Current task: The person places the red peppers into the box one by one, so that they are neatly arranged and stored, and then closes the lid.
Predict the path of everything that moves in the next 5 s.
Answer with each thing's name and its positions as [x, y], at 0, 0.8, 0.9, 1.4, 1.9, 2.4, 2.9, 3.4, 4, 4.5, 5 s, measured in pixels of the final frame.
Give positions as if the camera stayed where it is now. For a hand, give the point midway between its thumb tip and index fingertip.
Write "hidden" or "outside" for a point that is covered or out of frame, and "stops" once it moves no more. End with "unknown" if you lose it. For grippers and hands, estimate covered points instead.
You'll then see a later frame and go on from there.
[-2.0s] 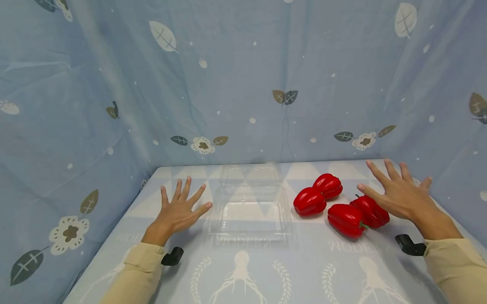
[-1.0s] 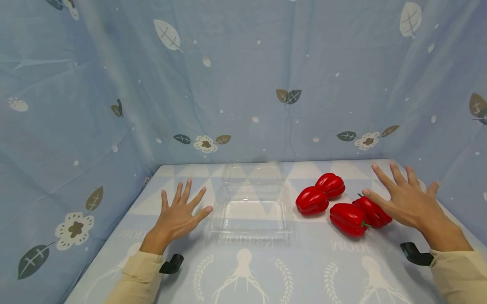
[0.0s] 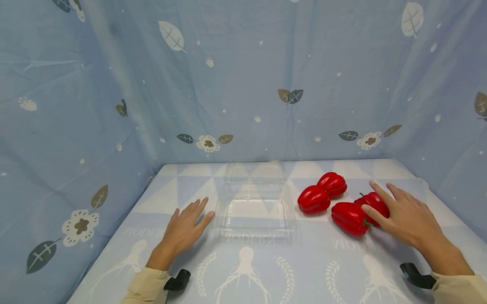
red bell pepper: [349, 218] [349, 218] [349, 218] [348, 217] [346, 216] [346, 207] [335, 193] [320, 187] [300, 186] [299, 188] [286, 187]
left hand: [207, 206] [223, 200] [224, 200] [223, 201] [224, 203] stops
right hand: [366, 197] [360, 209] [359, 210] [351, 217] [348, 220] [352, 206] [340, 189] [324, 178] [302, 174] [298, 176] [286, 179]

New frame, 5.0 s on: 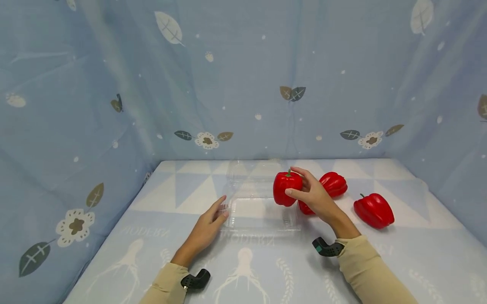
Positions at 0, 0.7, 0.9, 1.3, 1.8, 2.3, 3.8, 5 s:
red bell pepper: [287, 188] [272, 184] [270, 183] [264, 189] [260, 193] [255, 196] [245, 198] [246, 198]
right hand: [286, 180] [270, 175] [267, 175] [261, 182] [255, 187] [249, 191] [244, 196] [250, 193]

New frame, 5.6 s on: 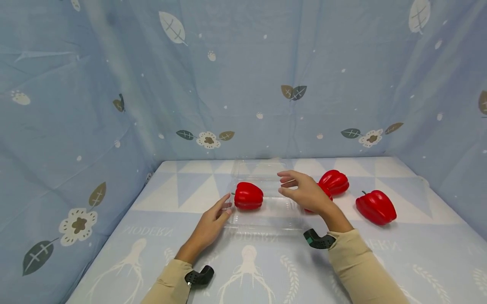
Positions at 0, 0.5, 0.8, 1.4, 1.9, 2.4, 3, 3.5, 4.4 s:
right hand: [276, 183] [296, 184] [308, 182] [326, 180] [328, 185] [326, 190] stops

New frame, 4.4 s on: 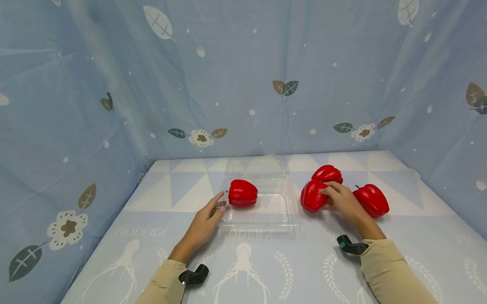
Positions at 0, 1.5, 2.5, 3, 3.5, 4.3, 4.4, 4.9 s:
red bell pepper: [314, 196] [315, 191] [316, 188] [315, 187] [311, 185] [302, 181] [301, 180] [296, 180]
right hand: [318, 188] [321, 179] [320, 175] [321, 172] [317, 170] [306, 165] [304, 165] [299, 165]

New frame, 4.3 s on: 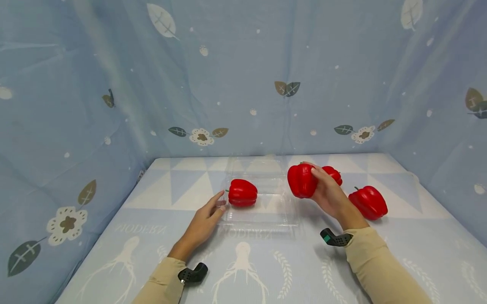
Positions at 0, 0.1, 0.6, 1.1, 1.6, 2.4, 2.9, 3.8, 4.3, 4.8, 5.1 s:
red bell pepper: [303, 181] [302, 180] [297, 180] [287, 181] [283, 179] [278, 180] [277, 182] [274, 187] [273, 190] stops
right hand: [306, 166] [305, 166] [300, 165] [287, 167] [281, 167] [276, 172] [275, 174] [268, 183] [266, 187] [264, 191] [264, 191]

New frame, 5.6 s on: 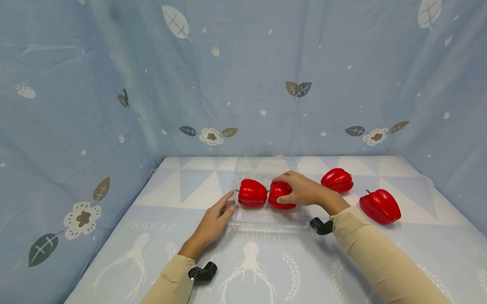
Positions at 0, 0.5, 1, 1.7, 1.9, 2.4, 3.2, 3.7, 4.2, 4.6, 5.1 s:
right hand: [274, 192] [274, 191] [274, 191] [296, 179] [305, 179] [338, 172] [378, 176] [388, 179] [387, 189] [386, 193] [379, 195]

